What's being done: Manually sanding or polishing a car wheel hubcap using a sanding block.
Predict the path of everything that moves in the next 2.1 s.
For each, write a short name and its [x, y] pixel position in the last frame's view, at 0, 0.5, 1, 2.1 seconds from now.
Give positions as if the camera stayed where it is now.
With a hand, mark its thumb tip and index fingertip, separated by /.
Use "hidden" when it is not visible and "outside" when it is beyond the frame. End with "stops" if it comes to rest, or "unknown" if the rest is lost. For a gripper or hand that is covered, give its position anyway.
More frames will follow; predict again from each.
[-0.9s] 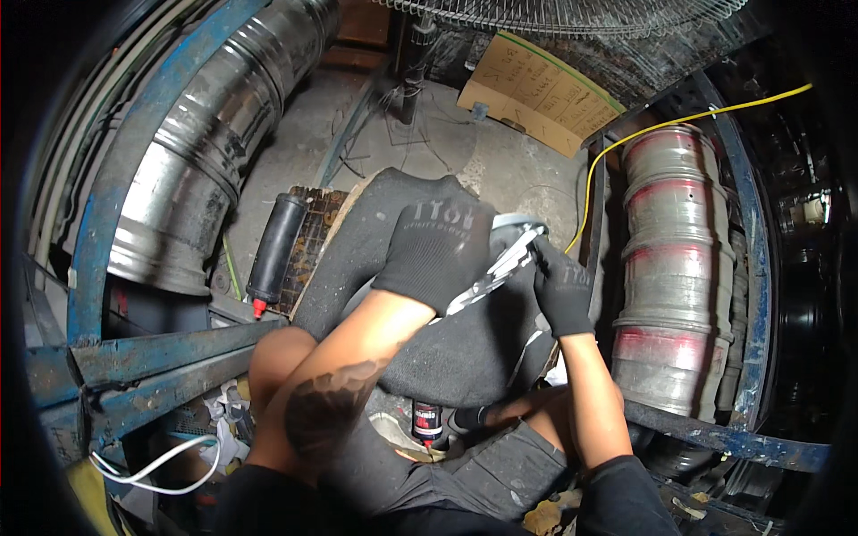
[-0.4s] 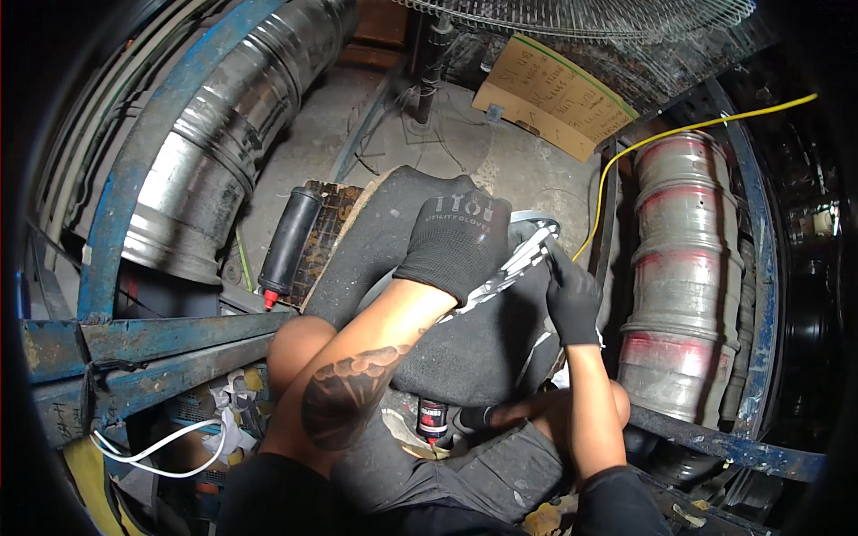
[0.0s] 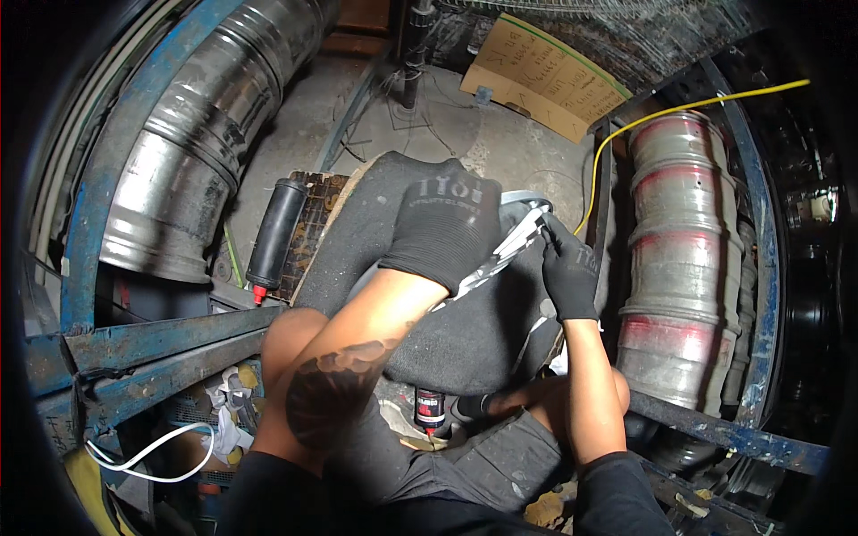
silver multi-spoke hubcap: [472, 271] [471, 266] [465, 261] [450, 257]
left hand: [518, 215]/[484, 199] [499, 213]/[476, 203] [516, 207]/[479, 199] [438, 187]/[411, 184]
right hand: [550, 240]/[547, 219] [540, 237]/[536, 215] [540, 250]/[530, 227] [527, 253]/[513, 237]

